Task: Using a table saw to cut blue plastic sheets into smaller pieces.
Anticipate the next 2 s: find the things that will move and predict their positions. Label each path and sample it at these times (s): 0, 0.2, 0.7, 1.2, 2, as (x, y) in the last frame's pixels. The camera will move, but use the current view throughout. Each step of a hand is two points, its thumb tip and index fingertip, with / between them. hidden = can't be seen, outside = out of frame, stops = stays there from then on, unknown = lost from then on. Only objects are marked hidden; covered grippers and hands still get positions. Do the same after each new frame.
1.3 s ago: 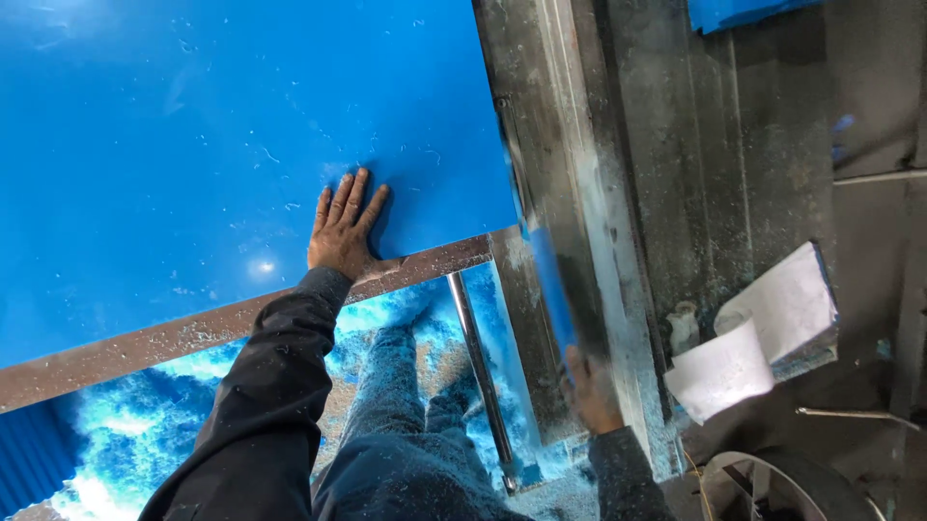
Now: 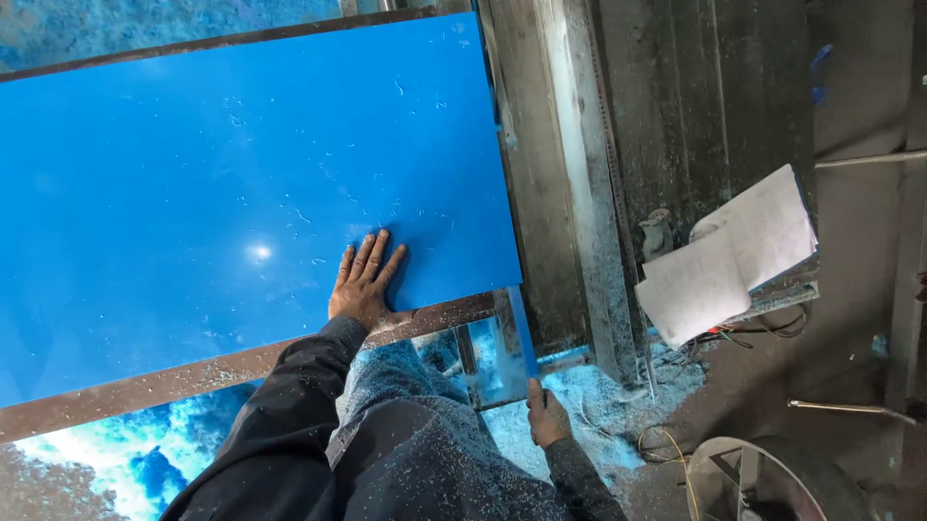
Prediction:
large blue plastic sheet: (196, 195) (200, 219) (164, 301) (311, 293) (255, 292)
narrow blue plastic strip: (524, 340) (527, 355) (514, 389) (433, 394) (268, 404)
metal sliding saw table: (203, 375) (211, 394) (177, 462) (251, 456) (251, 456)
left hand: (412, 324)/(404, 249) (417, 343)/(409, 269) (412, 385)/(398, 323) (167, 332)/(138, 325) (21, 348)/outside
right hand: (532, 384)/(531, 407) (535, 397)/(531, 423) (521, 417)/(521, 443) unknown

